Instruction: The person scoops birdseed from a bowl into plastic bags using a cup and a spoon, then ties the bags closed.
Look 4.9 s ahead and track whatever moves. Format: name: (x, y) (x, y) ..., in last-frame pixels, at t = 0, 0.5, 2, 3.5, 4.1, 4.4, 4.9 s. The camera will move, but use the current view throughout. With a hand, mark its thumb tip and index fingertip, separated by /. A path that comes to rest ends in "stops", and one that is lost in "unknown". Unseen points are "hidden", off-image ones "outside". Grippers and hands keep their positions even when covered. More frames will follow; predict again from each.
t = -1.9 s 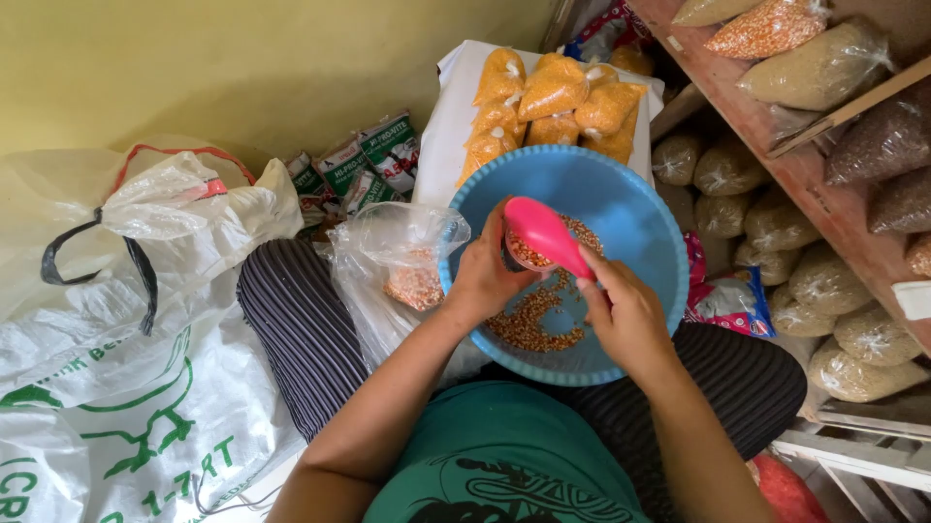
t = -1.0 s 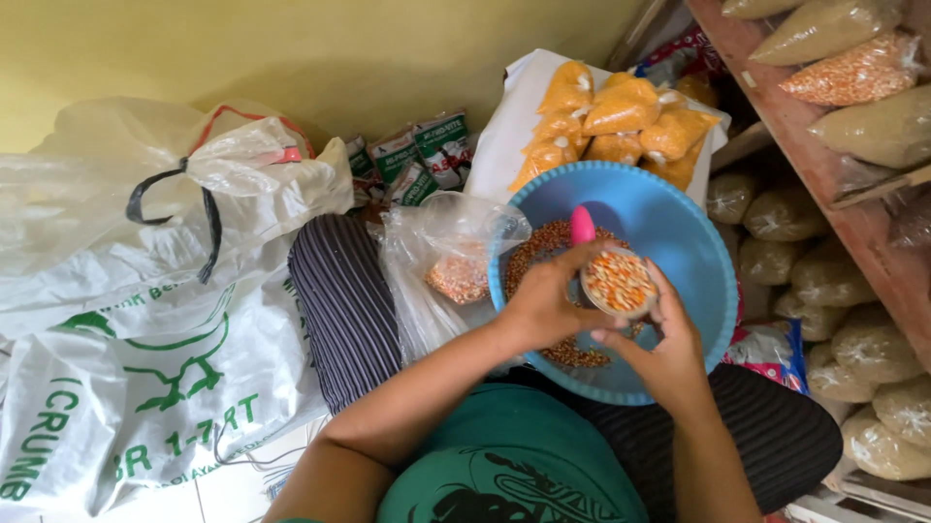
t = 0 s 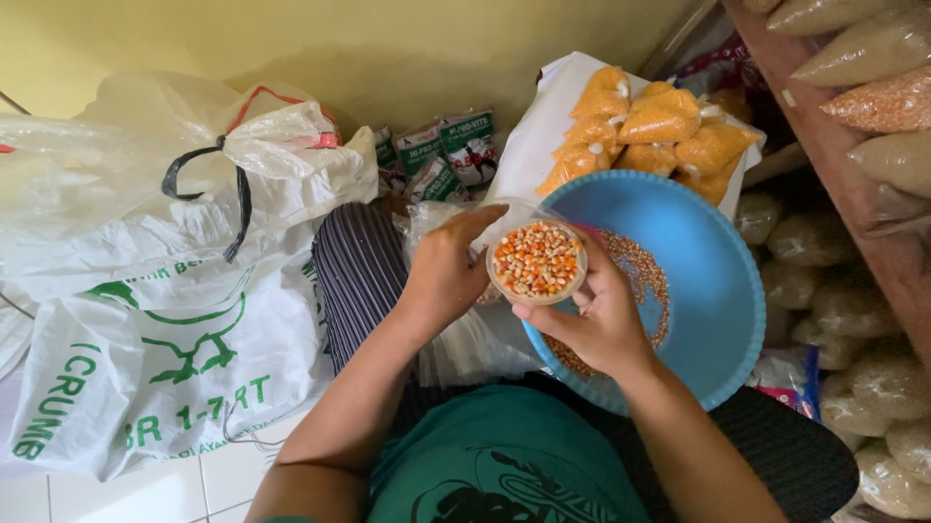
small clear plastic cup: (537, 261) (535, 250) (584, 323) stops
clear plastic bag of birdseed: (492, 240) (493, 262) (495, 261) (551, 342) (583, 383) (581, 416) (576, 420)
left hand: (488, 251)/(506, 213) (488, 263)/(510, 211) (492, 250)/(490, 241) (598, 400)/(651, 384) (665, 397)/(634, 447) (663, 446)/(631, 491) (651, 434)/(620, 483)
right hand: (518, 313)/(544, 228) (523, 286)/(549, 213) (582, 323)/(604, 271) (581, 252)/(587, 259) (798, 277)/(788, 273) (694, 341)/(703, 339) (825, 364)/(800, 335)

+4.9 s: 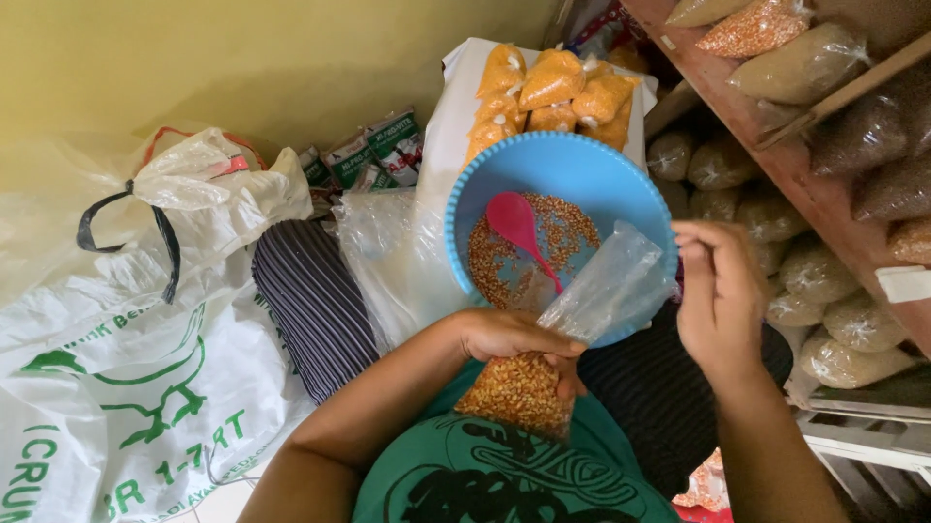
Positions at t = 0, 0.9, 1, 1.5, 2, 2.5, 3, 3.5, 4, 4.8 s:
clear plastic bag of birdseed: (535, 366) (567, 268) (550, 250) (545, 267) (614, 302) (588, 384) (550, 324) (521, 290) (546, 321) (539, 322)
left hand: (580, 347)/(566, 399) (528, 291)/(565, 337) (538, 272)/(587, 290) (556, 287)/(577, 288) (568, 340)/(575, 339) (548, 371)/(546, 371) (558, 311)/(546, 327) (526, 314)/(524, 335) (538, 347)/(531, 365) (556, 368)/(562, 375)
right hand: (696, 244)/(674, 226) (604, 280)/(590, 301) (585, 285)/(564, 300) (578, 332)/(545, 329) (568, 312)/(563, 320) (614, 308)/(600, 296) (595, 299)/(574, 327) (547, 325)/(541, 324) (558, 406)/(554, 392) (556, 368)/(543, 384)

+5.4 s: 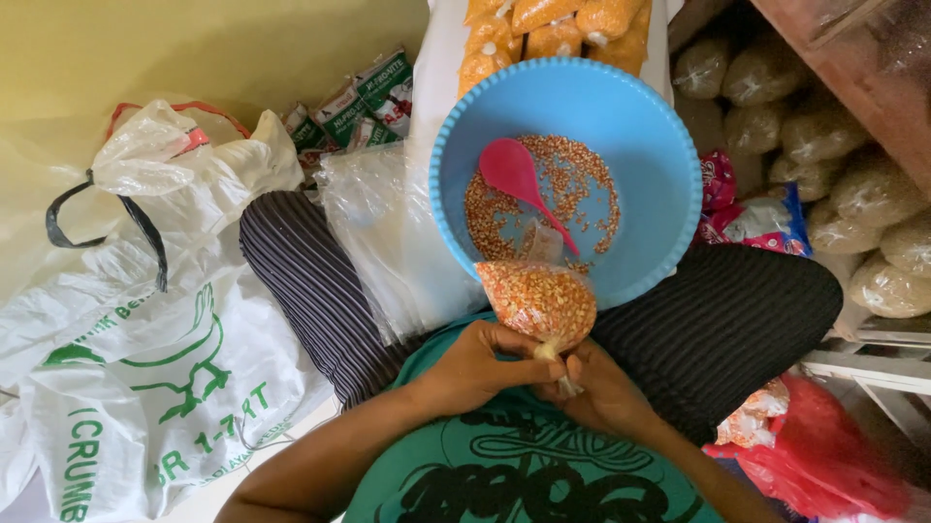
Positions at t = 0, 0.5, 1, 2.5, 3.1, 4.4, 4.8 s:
clear plastic bag of birdseed: (541, 302) (545, 298) (551, 298) (772, 331) (820, 359) (769, 448) (708, 416)
left hand: (560, 368)/(562, 372) (552, 357)/(542, 358) (561, 349)/(553, 355) (702, 378)/(708, 375) (809, 370)/(787, 356) (784, 405)/(781, 385) (789, 411)/(782, 391)
right hand: (570, 359)/(527, 348) (543, 359)/(534, 352) (540, 359)/(527, 357) (745, 393)/(743, 376) (797, 381)/(804, 379) (794, 458)/(769, 457) (684, 402)/(686, 403)

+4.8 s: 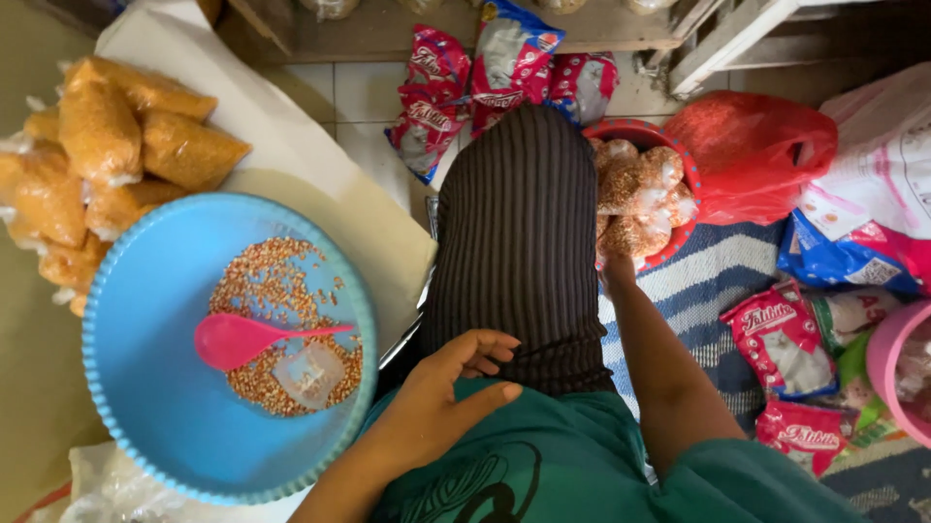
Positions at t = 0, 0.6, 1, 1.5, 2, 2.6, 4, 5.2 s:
pink plastic spoon: (249, 338) (249, 338) (249, 338) (219, 341) (236, 332) (219, 361) (239, 338) (203, 390)
small clear plastic cup: (308, 373) (308, 373) (297, 375) (250, 395) (94, 450) (154, 487) (204, 410) (201, 418)
blue plastic bowl: (228, 347) (228, 347) (228, 347) (228, 347) (174, 379) (241, 366) (248, 338) (244, 353)
left hand: (514, 390)/(514, 349) outside/(317, 496) (296, 419)/(253, 371) (249, 444)/(194, 412) (100, 482)/(5, 497) outside (208, 452)/(115, 446) (195, 452)/(107, 452)
right hand: (605, 248)/(609, 243) (610, 177)/(624, 185) (218, 352)/(199, 343) (254, 363)/(238, 349) (263, 365)/(247, 342) (221, 414)/(224, 392) (220, 385)/(215, 367) (189, 450)/(159, 431)

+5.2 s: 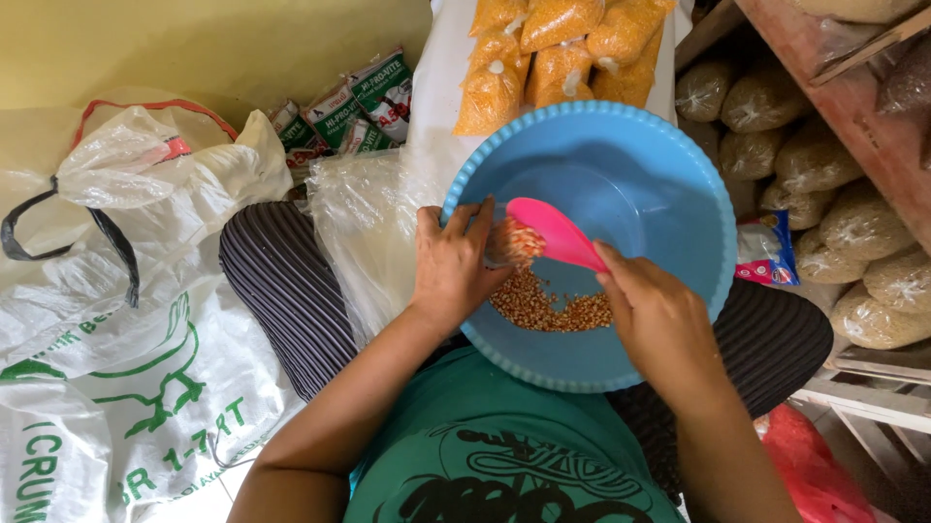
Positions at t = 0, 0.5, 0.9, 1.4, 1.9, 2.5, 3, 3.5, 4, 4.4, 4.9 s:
pink plastic spoon: (559, 237) (564, 305) (588, 265) (583, 221) (565, 295) (550, 294) (563, 231) (544, 264) (554, 298) (595, 237) (561, 218)
left hand: (511, 261)/(491, 201) (517, 261)/(492, 202) (514, 262)/(490, 203) (510, 263)/(489, 202) (519, 262)/(494, 195) (518, 263)/(497, 196) (513, 260)/(473, 184) (518, 263)/(478, 180) (520, 269)/(487, 182) (513, 265)/(469, 176) (512, 266)/(463, 174)
right hand: (608, 278)/(594, 244) (605, 321)/(596, 321) (632, 284)/(614, 275) (623, 266)/(618, 235) (623, 305)/(591, 292) (590, 301)/(573, 293) (613, 278)/(599, 239) (583, 278)/(563, 268) (593, 312)/(577, 306) (641, 276)/(619, 254) (610, 266)/(600, 227)

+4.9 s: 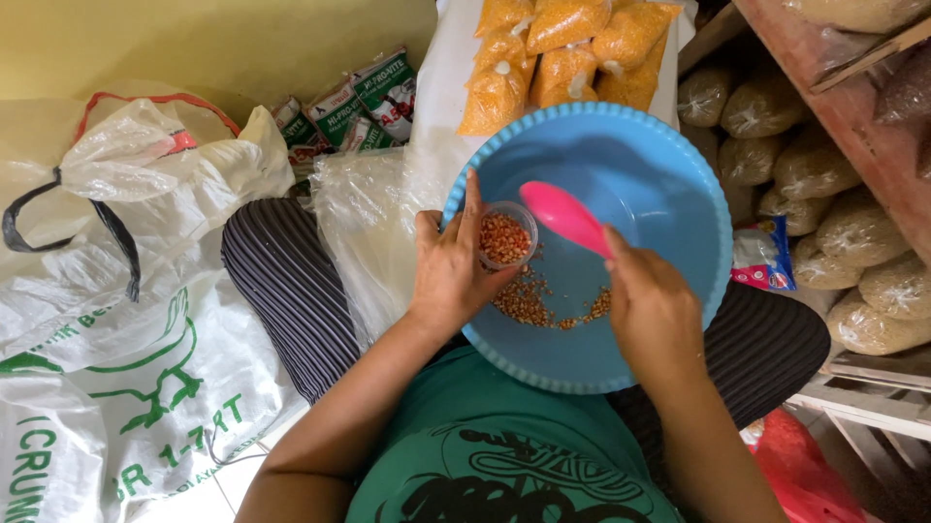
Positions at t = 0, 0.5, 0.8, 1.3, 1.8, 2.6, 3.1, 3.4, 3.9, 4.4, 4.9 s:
pink plastic spoon: (566, 219) (564, 303) (571, 265) (565, 267) (595, 311) (572, 231) (577, 235) (560, 306) (607, 300) (546, 298) (606, 227)
small clear plastic cup: (505, 237) (512, 237) (525, 241) (530, 243) (529, 242) (512, 241) (514, 240) (520, 240) (528, 242) (529, 243) (512, 239)
blue plastic bowl: (586, 247) (591, 247) (601, 252) (609, 254) (608, 252) (593, 252) (592, 251) (598, 252) (604, 254) (604, 254) (589, 252)
left hand: (516, 267)/(471, 174) (522, 270)/(477, 175) (533, 275)/(492, 178) (541, 273)/(499, 176) (535, 275)/(499, 179) (528, 268)/(475, 172) (527, 270)/(469, 171) (533, 271)/(477, 171) (539, 274)/(487, 175) (537, 275)/(490, 174) (526, 267)/(470, 166)
right hand: (614, 267)/(605, 229) (602, 302)/(578, 293) (613, 284)/(592, 268) (572, 279)/(553, 268) (640, 318)/(615, 308) (620, 275)/(605, 235) (609, 272)/(604, 242) (595, 307)/(572, 295) (658, 316)/(625, 295) (572, 304)/(558, 302) (649, 269)/(634, 237)

